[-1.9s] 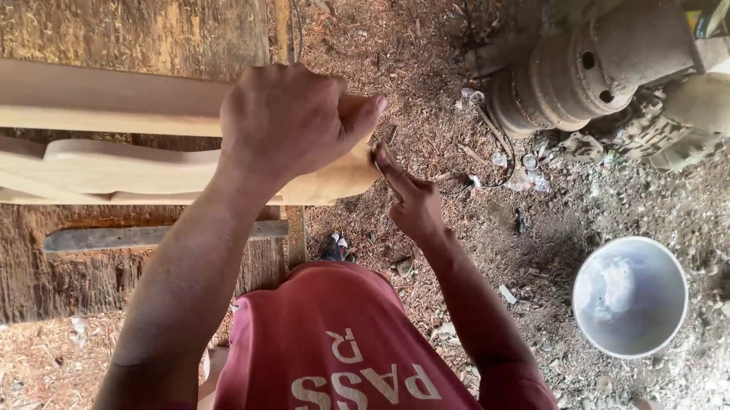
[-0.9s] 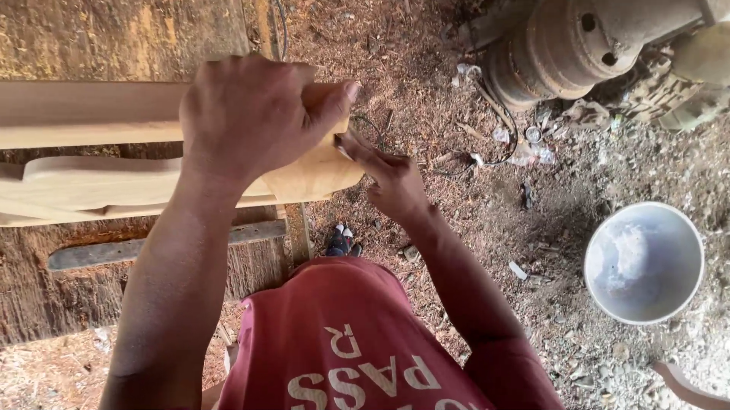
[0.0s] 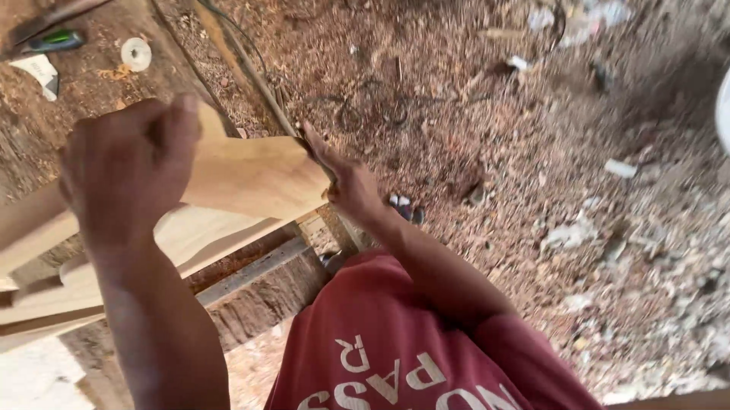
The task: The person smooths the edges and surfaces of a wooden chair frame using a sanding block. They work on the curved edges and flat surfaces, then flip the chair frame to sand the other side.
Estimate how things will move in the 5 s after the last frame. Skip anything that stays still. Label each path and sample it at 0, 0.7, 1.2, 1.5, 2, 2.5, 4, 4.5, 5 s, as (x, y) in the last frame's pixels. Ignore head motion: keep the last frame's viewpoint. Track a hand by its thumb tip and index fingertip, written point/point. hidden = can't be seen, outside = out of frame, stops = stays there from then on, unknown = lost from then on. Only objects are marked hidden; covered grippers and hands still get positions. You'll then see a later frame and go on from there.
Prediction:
wooden chair back frame: (171, 233) (207, 225) outside outside outside (229, 213) (132, 200) (87, 193) (118, 193)
grey sanding block: (317, 162) (353, 183) (358, 181) (369, 172) (340, 166) hidden (480, 209) hidden hidden
left hand: (187, 96)/(178, 153) (174, 122)/(174, 163) (195, 162)/(180, 207) (211, 197)/(209, 217) (214, 195)/(197, 221) (233, 228)/(225, 212) (186, 104)/(132, 30) (213, 19)/(196, 39) (255, 53)/(228, 53)
right hand: (337, 175)/(316, 129) (364, 201)/(349, 155) (363, 196)/(337, 174) (376, 176)/(348, 173) (356, 181)/(318, 170) (351, 256)/(333, 186) (473, 221)/(473, 211) unknown

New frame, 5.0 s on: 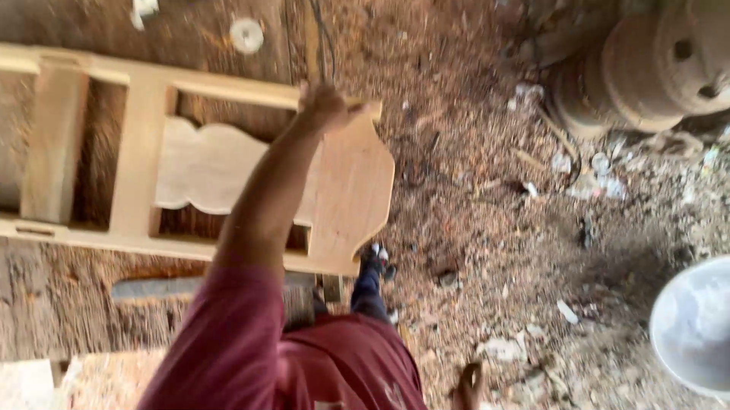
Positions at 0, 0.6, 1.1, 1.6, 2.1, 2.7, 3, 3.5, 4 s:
wooden chair back frame: (171, 162) (191, 180) (199, 177) (182, 161) (172, 158) (172, 149) (177, 143) (182, 146) (175, 152)
grey sanding block: hidden (477, 303) (463, 309) (366, 242) (387, 224) hidden hidden hidden hidden
left hand: (369, 108)/(340, 89) (362, 247)/(357, 195) (362, 231)/(352, 196) (299, 182)/(281, 149) (295, 165)/(269, 133) (292, 163)/(267, 131) (292, 160)/(267, 130) (290, 160)/(265, 133) (284, 177)/(253, 157)

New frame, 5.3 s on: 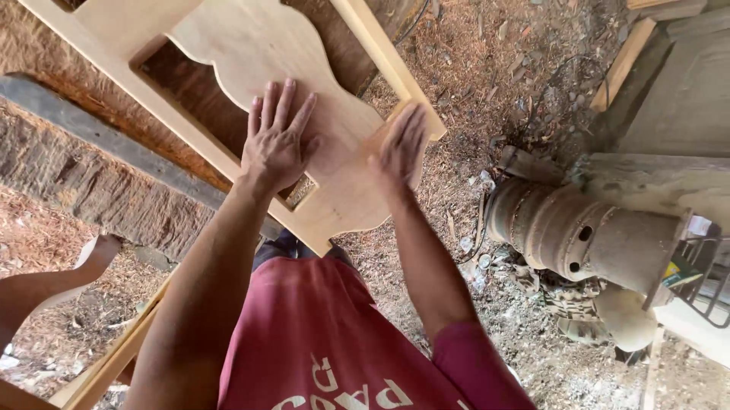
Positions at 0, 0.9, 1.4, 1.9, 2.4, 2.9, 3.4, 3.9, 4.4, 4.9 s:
wooden chair back frame: (222, 28) (228, 22) (224, 17) (222, 12) (224, 21) (226, 12) (226, 13) (221, 11) (226, 18) (224, 18)
left hand: (322, 142)/(313, 94) (290, 155)/(284, 109) (290, 156)/(283, 110) (293, 156)/(283, 110) stops
right hand: (374, 155)/(407, 112) (375, 146)/(401, 104) (380, 145)/(408, 104) (365, 155)/(395, 126) (339, 189)/(371, 155) (337, 197)/(366, 164) (337, 215)/(344, 174) (321, 204)/(343, 167) (326, 220)/(360, 182) (354, 229)/(383, 186)

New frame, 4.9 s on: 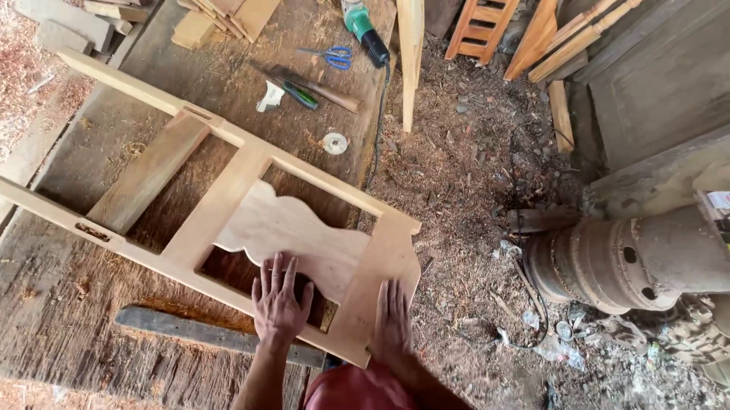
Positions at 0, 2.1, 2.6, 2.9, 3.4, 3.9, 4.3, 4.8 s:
wooden chair back frame: (242, 219) (291, 219) (287, 200) (281, 189) (272, 170) (263, 176) (273, 182) (273, 182)
grey sanding block: hidden hidden hidden (508, 167) (449, 138) (337, 57) (340, 51) (346, 41)
white-backed sandpaper piece: (270, 97) (270, 97) (270, 97) (270, 97) (270, 97) (270, 97) (261, 90) (358, 127)
left hand: (312, 283)/(293, 254) (416, 264)/(384, 250) (389, 241)/(346, 252) unknown

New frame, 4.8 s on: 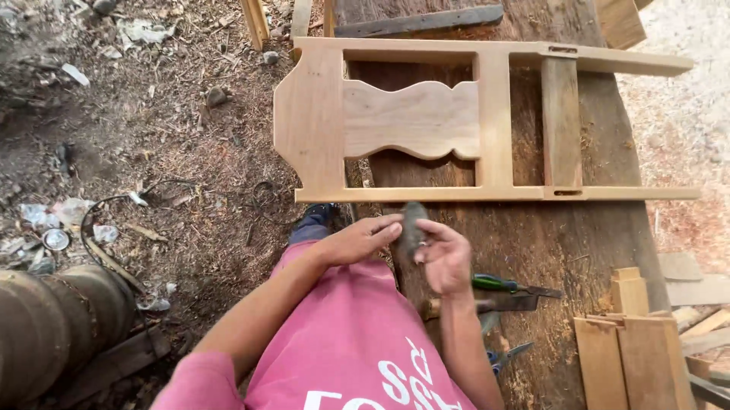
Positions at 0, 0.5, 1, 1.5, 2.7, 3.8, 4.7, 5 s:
white-backed sandpaper piece: (413, 228) (307, 135) (321, 153) (328, 143) (323, 173) (321, 148) (311, 64) (299, 153)
left hand: (402, 225)/(408, 225) (310, 145)/(316, 134) (315, 164)/(318, 144) (324, 159)/(325, 166) (323, 189)/(323, 163) (336, 155)/(331, 130) (321, 81)/(311, 62) (308, 159)/(300, 138)
right hand: (449, 259)/(422, 220) (449, 195)/(441, 167) (469, 174)/(465, 155) (464, 176)/(466, 155) (465, 179)/(466, 154) (470, 178)/(468, 163) (471, 186)/(472, 164) (471, 187)/(472, 167)

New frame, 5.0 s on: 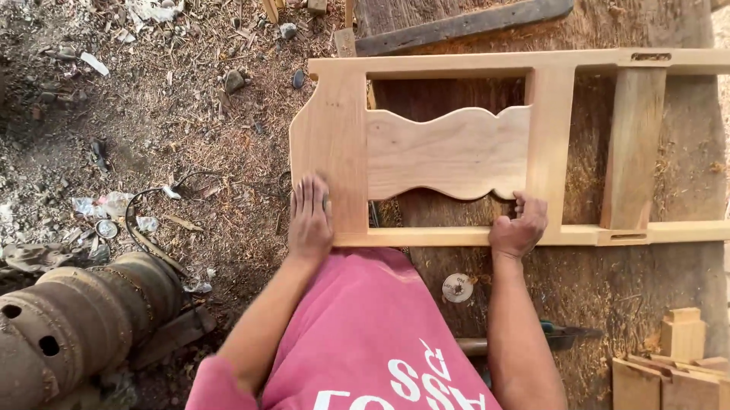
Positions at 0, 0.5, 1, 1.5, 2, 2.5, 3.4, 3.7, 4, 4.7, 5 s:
white-backed sandpaper piece: (318, 191) (310, 191) (303, 182) (300, 189) (314, 200) (319, 146) (332, 87) (327, 94) (332, 97) (336, 85) (330, 131)
left hand: (329, 197)/(319, 173) (322, 196)/(310, 172) (317, 192)/(306, 170) (313, 201)/(302, 177) (321, 205)/(313, 179) (319, 157)/(320, 123) (330, 107)/(338, 81) (341, 105)/(328, 72) (342, 113)/(338, 77) (342, 107)/(342, 87) (336, 147)/(336, 126)

